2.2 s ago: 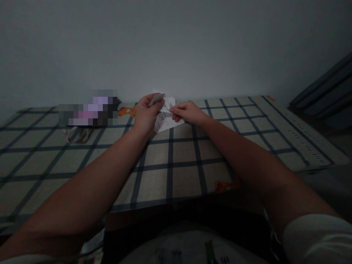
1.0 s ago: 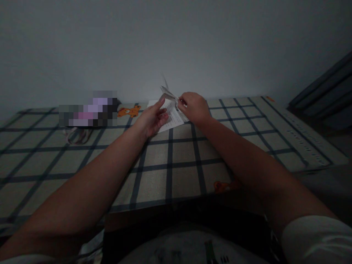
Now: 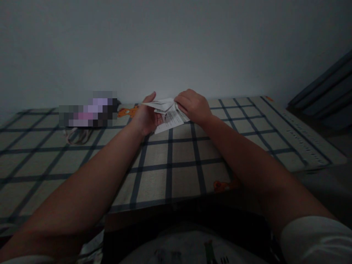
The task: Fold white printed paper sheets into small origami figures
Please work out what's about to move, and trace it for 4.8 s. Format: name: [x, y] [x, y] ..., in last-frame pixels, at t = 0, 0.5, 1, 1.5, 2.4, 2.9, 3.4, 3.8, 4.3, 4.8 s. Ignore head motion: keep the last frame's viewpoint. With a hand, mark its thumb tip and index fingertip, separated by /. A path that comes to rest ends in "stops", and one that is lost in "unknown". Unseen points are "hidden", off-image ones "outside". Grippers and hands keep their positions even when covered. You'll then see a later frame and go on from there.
folded white printed paper: [164, 106] [169, 108] [169, 110] [170, 113] [170, 114] [170, 114] [166, 107] [165, 98] [163, 100] [162, 101]
left hand: [154, 92]/[165, 102] [170, 108]/[162, 93] [171, 109]/[164, 93] [173, 111]/[164, 93] [173, 112]/[166, 94] [172, 112]/[163, 93] [173, 111]/[161, 91] [161, 96]/[163, 97] [168, 107]/[162, 95] [167, 107]/[159, 91]
right hand: [177, 105]/[175, 103] [176, 97]/[175, 98] [172, 102]/[173, 104] [173, 101]/[175, 106] [171, 101]/[174, 106] [171, 105]/[172, 109] [172, 106]/[171, 105] [175, 106]/[171, 105] [174, 109]/[168, 107] [172, 104]/[171, 103]

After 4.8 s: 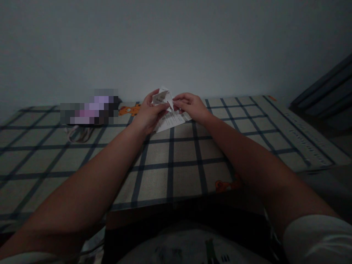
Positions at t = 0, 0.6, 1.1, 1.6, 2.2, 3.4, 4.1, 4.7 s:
folded white printed paper: [164, 99] [165, 99] [166, 100] [166, 100] [165, 100] [162, 99] [164, 103] [168, 106]
right hand: [174, 103]/[172, 101] [174, 106]/[174, 105] [175, 108]/[175, 105] [174, 110]/[175, 106] [173, 110]/[175, 106] [171, 110]/[173, 114] [170, 113]/[173, 117] [173, 107]/[177, 112]

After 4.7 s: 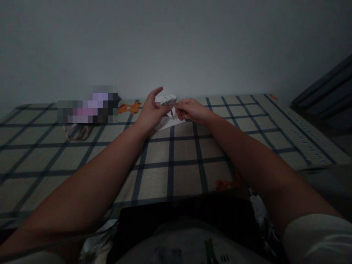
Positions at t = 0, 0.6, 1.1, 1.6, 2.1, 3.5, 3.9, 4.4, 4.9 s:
folded white printed paper: [168, 104] [171, 106] [171, 106] [173, 102] [174, 104] [175, 110] [174, 110] [175, 112] [175, 113]
left hand: [175, 105]/[163, 89] [174, 112]/[167, 94] [174, 112]/[169, 96] [166, 94]/[172, 101] [171, 99]/[173, 101] [174, 107]/[173, 111] stops
right hand: [174, 105]/[177, 110] [173, 105]/[177, 101] [173, 103]/[175, 104] [176, 99]/[179, 102] [175, 98]/[179, 102] [176, 98]/[177, 100] [177, 95]/[179, 103] [175, 98]/[178, 105] [177, 103]/[175, 100]

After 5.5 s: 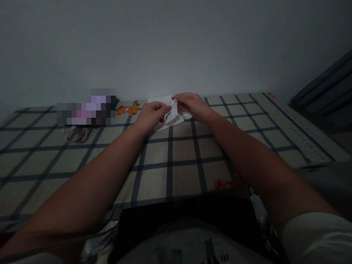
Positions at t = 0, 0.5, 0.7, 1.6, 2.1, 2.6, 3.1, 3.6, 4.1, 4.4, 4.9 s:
folded white printed paper: [173, 111] [173, 113] [173, 113] [172, 109] [172, 105] [172, 106] [172, 106] [172, 103] [173, 102] [173, 102] [175, 99]
left hand: [171, 108]/[169, 112] [173, 109]/[170, 114] [173, 110]/[170, 115] [171, 105]/[170, 110] [170, 101]/[169, 104] [169, 102]/[170, 102] [170, 105]/[168, 96] [172, 107]/[167, 94] [173, 108]/[167, 93] [174, 109]/[168, 94] [176, 110]/[170, 95]
right hand: [173, 97]/[173, 101] [173, 100]/[176, 104] [174, 98]/[179, 104] [175, 95]/[176, 102] [170, 100]/[177, 102] [169, 103]/[174, 104] [171, 101]/[178, 101] [171, 99]/[181, 101] [173, 97]/[182, 100] [174, 97]/[183, 100] [174, 94]/[183, 98]

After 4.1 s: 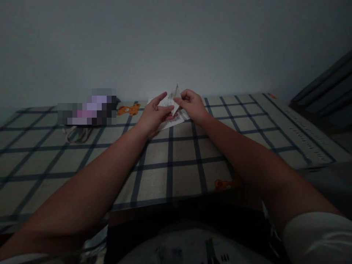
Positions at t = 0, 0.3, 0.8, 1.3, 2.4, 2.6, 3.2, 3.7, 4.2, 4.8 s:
folded white printed paper: [173, 103] [174, 102] [175, 100] [176, 99] [172, 109] [170, 112] [168, 115] [167, 116] [170, 107] [168, 103]
left hand: [174, 108]/[168, 94] [175, 110]/[169, 94] [176, 110]/[170, 96] [176, 113]/[168, 92] [172, 105]/[168, 109] [169, 101]/[169, 106] [170, 102]/[169, 107] [169, 101]/[168, 105] [168, 100]/[167, 107] [170, 103]/[166, 112]
right hand: [174, 98]/[183, 101] [174, 98]/[183, 100] [174, 94]/[184, 98] [175, 96]/[184, 99] [172, 104]/[175, 109] [171, 105]/[175, 109] [169, 109]/[173, 113] [166, 109]/[171, 114] [170, 100]/[174, 106] [170, 103]/[174, 105]

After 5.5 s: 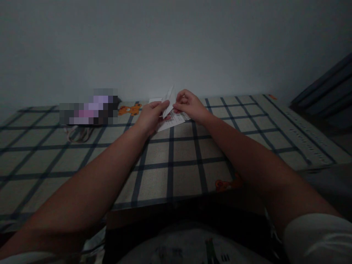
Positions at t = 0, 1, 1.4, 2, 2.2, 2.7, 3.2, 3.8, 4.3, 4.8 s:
folded white printed paper: [169, 103] [169, 112] [170, 113] [170, 111] [169, 113] [171, 111] [172, 110] stops
left hand: [171, 103]/[167, 108] [172, 110]/[170, 113] stops
right hand: [173, 106]/[178, 100] [173, 112]/[172, 111] [174, 109]/[174, 111] [175, 111]/[171, 105] [175, 109]/[173, 108] [174, 107]/[175, 108] [175, 106]/[178, 103] [174, 104]/[179, 99] [175, 106]/[179, 100] [173, 104]/[174, 103]

